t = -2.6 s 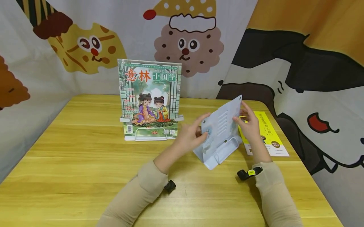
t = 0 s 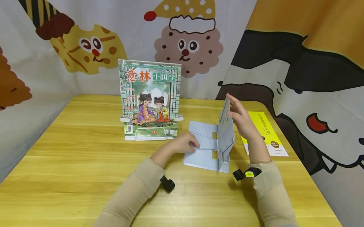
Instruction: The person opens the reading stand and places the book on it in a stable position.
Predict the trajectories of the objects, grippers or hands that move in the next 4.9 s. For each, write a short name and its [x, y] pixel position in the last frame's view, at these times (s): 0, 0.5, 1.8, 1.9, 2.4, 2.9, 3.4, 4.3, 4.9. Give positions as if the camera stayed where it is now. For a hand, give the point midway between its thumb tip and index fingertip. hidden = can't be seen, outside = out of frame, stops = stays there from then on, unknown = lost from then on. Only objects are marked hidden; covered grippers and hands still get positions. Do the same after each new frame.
pale blue reading stand: [225, 133] [225, 132] [217, 136] [216, 136] [214, 136] [214, 136] [214, 133] [216, 128] [214, 119]
left hand: [198, 150] [197, 150] [196, 148] [196, 148] [197, 149] [200, 144] [216, 136] [205, 116] [196, 99]
right hand: [229, 103] [226, 100] [213, 102] [211, 103] [205, 104] [207, 103] [207, 100] [228, 97] [235, 99]

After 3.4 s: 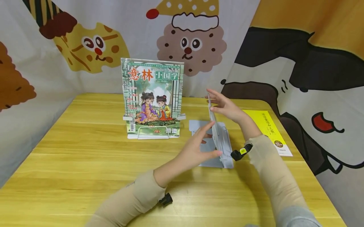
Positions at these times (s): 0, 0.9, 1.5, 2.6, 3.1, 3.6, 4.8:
pale blue reading stand: [217, 132] [218, 127] [216, 118] [214, 114] stops
left hand: [219, 136] [207, 116] [198, 98] [196, 96] [222, 120] [240, 140] [257, 145]
right hand: [210, 99] [231, 96] [238, 98] [251, 101] [270, 120] [281, 130] [280, 138]

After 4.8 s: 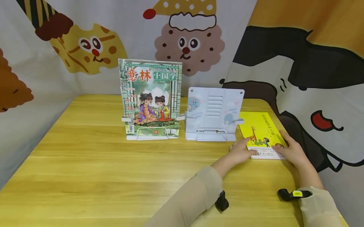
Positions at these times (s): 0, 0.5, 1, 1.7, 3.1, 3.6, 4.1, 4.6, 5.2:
yellow book with giraffe cover: [262, 134] [263, 136] [265, 140] [269, 144] [255, 129] [239, 105] [227, 87] [222, 85] [219, 98]
left hand: [256, 144] [253, 144] [250, 144] [251, 147] [230, 122] [218, 102] [207, 83] [203, 83] [201, 94]
right hand: [280, 137] [283, 136] [287, 139] [287, 136] [283, 114] [268, 90] [255, 71] [246, 72] [241, 84]

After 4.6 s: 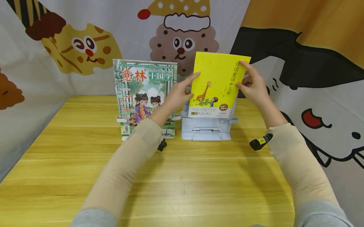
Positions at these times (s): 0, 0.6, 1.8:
yellow book with giraffe cover: [217, 85] [214, 98] [210, 107]
left hand: [198, 83] [197, 94] [195, 103]
right hand: [240, 72] [235, 84] [230, 94]

